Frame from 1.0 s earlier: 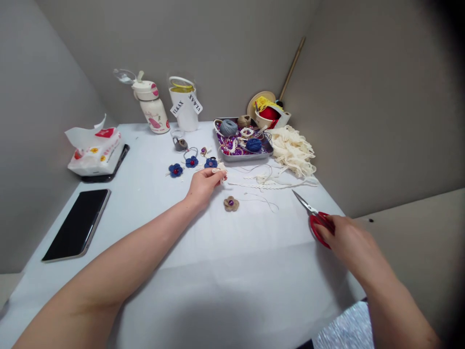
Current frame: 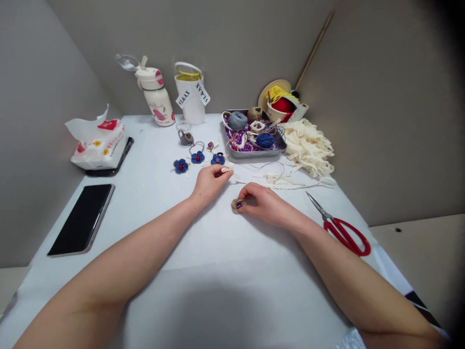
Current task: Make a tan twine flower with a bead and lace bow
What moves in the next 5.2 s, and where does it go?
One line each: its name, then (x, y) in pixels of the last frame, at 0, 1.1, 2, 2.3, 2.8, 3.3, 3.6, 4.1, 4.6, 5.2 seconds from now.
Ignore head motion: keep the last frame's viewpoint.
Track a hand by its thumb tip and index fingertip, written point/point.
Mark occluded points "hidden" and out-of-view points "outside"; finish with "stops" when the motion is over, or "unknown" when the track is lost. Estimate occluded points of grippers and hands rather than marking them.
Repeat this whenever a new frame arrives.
tan twine flower with bead: (238, 206) (256, 210) (249, 208) (248, 206) (248, 203) (242, 208) (236, 217) (240, 217) stops
cream lace bow: (227, 170) (239, 191) (237, 189) (242, 193) (244, 197) (231, 181) (228, 179) (230, 182) (229, 180) (237, 196)
left hand: (233, 173)/(230, 178) (244, 191)/(250, 190) (244, 191)/(246, 191) (246, 197)/(247, 198) (242, 201)/(252, 202) (237, 186)/(233, 191) (233, 183)/(231, 188) (235, 186)/(235, 187) (235, 185)/(230, 191) (240, 198)/(242, 197)
right hand: (242, 207)/(242, 202) (264, 215)/(261, 217) (255, 211)/(255, 206) (253, 210)/(256, 203) (253, 208)/(256, 200) (247, 209)/(249, 208) (240, 222)/(241, 223) (272, 192)/(267, 193) (266, 191)/(264, 193) (286, 181)/(287, 179)

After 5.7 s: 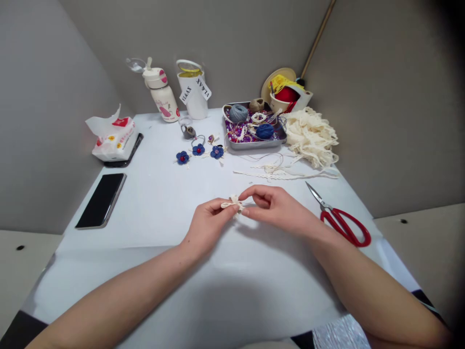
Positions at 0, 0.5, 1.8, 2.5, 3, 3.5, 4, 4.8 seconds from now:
cream lace bow: (235, 204) (234, 214) (237, 207) (237, 208) (237, 208) (232, 214) (236, 212) (237, 210)
sewing needle with thread: (258, 191) (240, 212) hidden (241, 200) (242, 199) (244, 195) (241, 201) hidden
left hand: (240, 207)/(238, 215) (239, 217)/(240, 225) (233, 208)/(234, 209) (233, 207)/(234, 207) (232, 209)/(236, 208) (233, 214)/(232, 216) (238, 210)/(235, 212) (239, 210)/(234, 214)
right hand: (244, 208)/(242, 203) (245, 214)/(240, 214) (247, 200)/(234, 196) (248, 201)/(244, 204) (249, 200)/(245, 198) (253, 195)/(247, 199) (248, 197)/(244, 203) (245, 201)/(242, 206)

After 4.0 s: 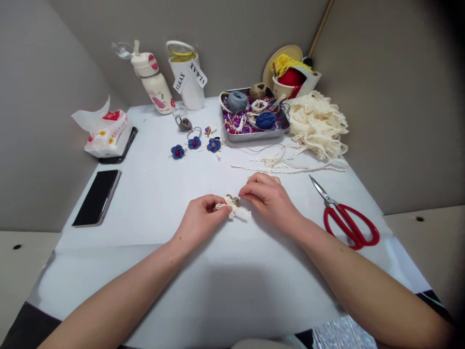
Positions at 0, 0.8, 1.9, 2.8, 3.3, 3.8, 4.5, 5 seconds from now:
sewing needle with thread: (238, 198) hidden hidden hidden (239, 209) (239, 206) (239, 204) hidden
right hand: (245, 193)/(241, 199) (242, 197)/(239, 203) (242, 204)/(237, 209) (242, 208)/(241, 209) (247, 204)/(244, 210) (253, 202)/(242, 204) (252, 203)/(247, 208) (250, 206)/(245, 209)

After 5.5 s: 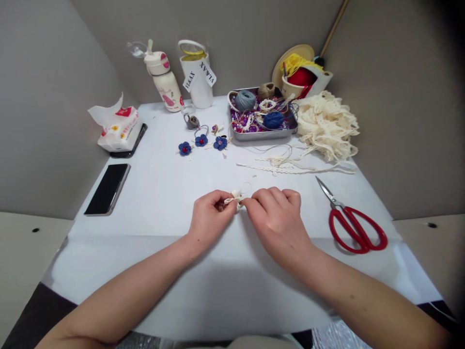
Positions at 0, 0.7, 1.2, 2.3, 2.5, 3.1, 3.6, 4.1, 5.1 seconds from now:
cream lace bow: (237, 200) (237, 206) (240, 210) (246, 213) (242, 207) (240, 200) (239, 199) (239, 207) (237, 208)
sewing needle with thread: hidden hidden hidden hidden hidden hidden hidden (250, 190) (285, 135)
left hand: (235, 203)/(235, 204) (232, 208)/(237, 210) (233, 215)/(238, 213) (239, 211)/(243, 214) (239, 208)/(240, 207) (239, 203)/(239, 203) (236, 201)/(239, 201) (239, 210)/(240, 209) (232, 209)/(237, 211)
right hand: (254, 205)/(248, 209) (248, 205)/(246, 200) (246, 199)/(235, 194) (240, 198)/(241, 203) (238, 192)/(240, 198) (235, 185)/(237, 192) (235, 193)/(238, 198) (251, 165)/(259, 171) (296, 99)/(304, 107)

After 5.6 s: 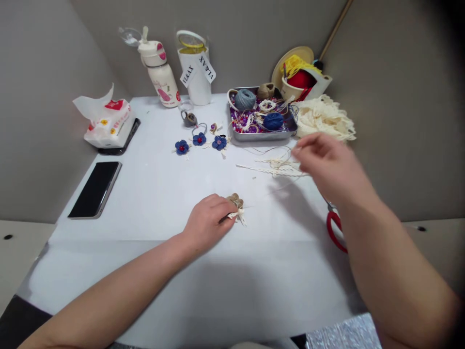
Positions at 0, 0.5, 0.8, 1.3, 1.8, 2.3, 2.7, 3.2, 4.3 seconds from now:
sewing needle with thread: (291, 151) (242, 200) (241, 197) (240, 197) (234, 200) hidden hidden hidden (253, 195)
right hand: (293, 154)/(298, 152) (248, 201)/(245, 204) (247, 196)/(246, 201) (247, 194)/(246, 199) (238, 195)/(238, 200) (238, 198)/(236, 202) (243, 194)/(244, 199) (246, 203)/(244, 204) (257, 193)/(260, 198)

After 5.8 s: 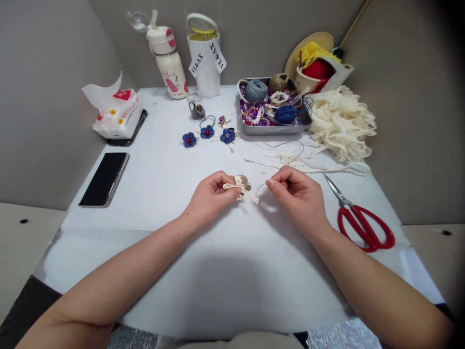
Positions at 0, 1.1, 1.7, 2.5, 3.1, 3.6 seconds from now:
cream lace bow: (237, 186) (237, 198) (241, 201) (236, 186) (244, 187) (245, 187)
left hand: (243, 191)/(232, 190) (236, 199)/(237, 190) (238, 203)/(241, 185) (239, 190)/(229, 175) (251, 197)/(243, 186) (253, 196)/(249, 186)
right hand: (270, 182)/(274, 189) (273, 190)/(278, 197) (270, 192)/(271, 198) (266, 187)/(264, 184) (254, 192)/(253, 193) (253, 191)/(253, 193)

